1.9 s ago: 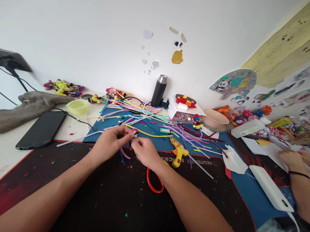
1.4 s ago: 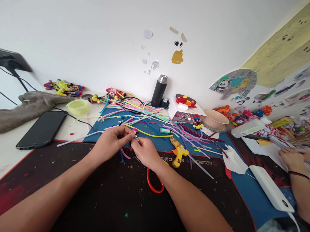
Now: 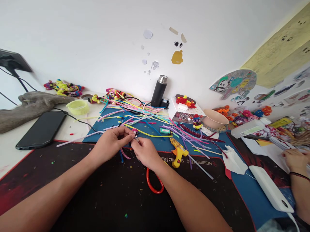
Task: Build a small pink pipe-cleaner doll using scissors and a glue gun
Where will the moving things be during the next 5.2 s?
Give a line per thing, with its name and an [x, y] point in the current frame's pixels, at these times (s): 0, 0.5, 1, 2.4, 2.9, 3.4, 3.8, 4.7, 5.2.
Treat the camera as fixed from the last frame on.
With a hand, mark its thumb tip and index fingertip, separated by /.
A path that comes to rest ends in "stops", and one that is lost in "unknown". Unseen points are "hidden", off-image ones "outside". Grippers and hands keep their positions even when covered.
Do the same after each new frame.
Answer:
right hand: [130, 140]/[138, 149] [131, 139]/[137, 148] [139, 129]/[142, 141] [134, 134]/[133, 138] [133, 135]/[135, 138] [134, 134]/[138, 137] [135, 133]/[136, 137] [134, 134]/[134, 139] [134, 134]/[133, 139]

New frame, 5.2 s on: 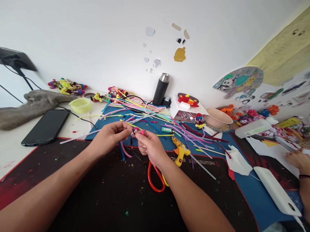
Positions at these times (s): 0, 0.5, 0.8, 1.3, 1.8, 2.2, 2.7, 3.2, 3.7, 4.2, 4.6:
small pink and black pipe-cleaner doll piece: [141, 131] [143, 131] [143, 131] [143, 131] [143, 131] [141, 133] [143, 133] [147, 133] [146, 136] [146, 136] [148, 133]
left hand: [137, 128]/[132, 133] [136, 126]/[133, 132] [135, 126]/[132, 132] [136, 127]/[132, 132] [135, 126]/[131, 133] [137, 129]/[133, 134] [133, 139]/[134, 141] [132, 135]/[131, 138] [134, 132]/[133, 133] [136, 134]/[135, 135] [137, 134]/[136, 134]
right hand: [135, 132]/[134, 137] [136, 132]/[136, 136] [136, 131]/[136, 135] [137, 131]/[136, 136] [136, 131]/[135, 136] [133, 133]/[136, 138] [139, 135]/[142, 141] [143, 134]/[145, 138] [144, 138]/[146, 141] [145, 138]/[146, 140] [146, 135]/[147, 139]

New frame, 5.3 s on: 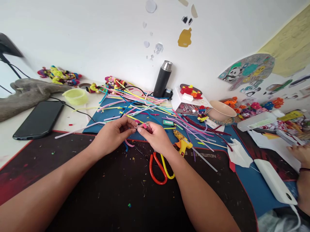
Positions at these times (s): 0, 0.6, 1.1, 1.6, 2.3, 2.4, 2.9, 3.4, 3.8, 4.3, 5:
small pink and black pipe-cleaner doll piece: [145, 126] [147, 125] [143, 125] [136, 126] [137, 127] [138, 127] [138, 127] [138, 126] [138, 126] [137, 126] [142, 126]
left hand: [138, 129]/[137, 127] [139, 127]/[136, 129] [136, 122]/[131, 128] [138, 123]/[132, 128] [140, 124]/[134, 130] [140, 124]/[134, 130] [140, 125]/[134, 130] [140, 125]/[134, 130] [141, 126]/[135, 131] [140, 126]/[135, 131] [138, 123]/[133, 128]
right hand: [138, 128]/[139, 131] [140, 126]/[142, 130] [136, 125]/[141, 132] [135, 126]/[143, 139] [135, 132]/[143, 140] [135, 132]/[143, 140] [135, 131]/[143, 139] [134, 131]/[143, 139] [134, 132]/[142, 140] [133, 131]/[142, 140] [137, 123]/[138, 131]

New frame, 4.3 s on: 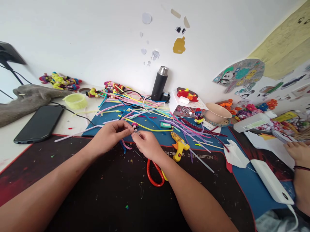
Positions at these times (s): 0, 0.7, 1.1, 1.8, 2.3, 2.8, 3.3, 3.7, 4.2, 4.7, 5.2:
small pink and black pipe-cleaner doll piece: [135, 129] [139, 128] [135, 129] [135, 129] [138, 128] [139, 127] [144, 126] stops
right hand: [131, 133]/[140, 142] [134, 126]/[136, 134] [133, 128]/[139, 140] [133, 133]/[140, 143] [135, 126]/[142, 138] [140, 121]/[140, 132] [137, 125]/[143, 131] stops

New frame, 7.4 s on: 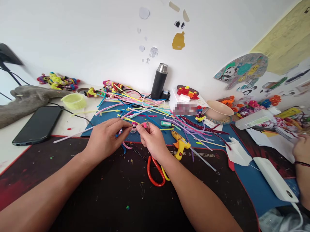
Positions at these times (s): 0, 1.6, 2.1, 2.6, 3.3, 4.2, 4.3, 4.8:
left hand: [131, 127]/[131, 129] [129, 125]/[128, 128] [133, 125]/[128, 133] [134, 127]/[129, 134] [136, 129]/[132, 136] [134, 129]/[129, 133] [134, 130]/[130, 133] [133, 126]/[131, 130]

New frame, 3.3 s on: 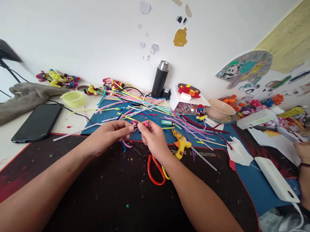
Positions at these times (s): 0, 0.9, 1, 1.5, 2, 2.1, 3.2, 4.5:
small pink and black pipe-cleaner doll piece: [144, 124] [145, 124] [145, 124] [145, 124] [145, 124] [144, 124] [134, 127] [133, 125]
right hand: [137, 122]/[140, 129] [137, 121]/[140, 128] [137, 121]/[140, 128] [136, 122]/[141, 130] [136, 122]/[143, 130] [136, 122]/[143, 130] [129, 128]/[136, 139] [133, 125]/[139, 140]

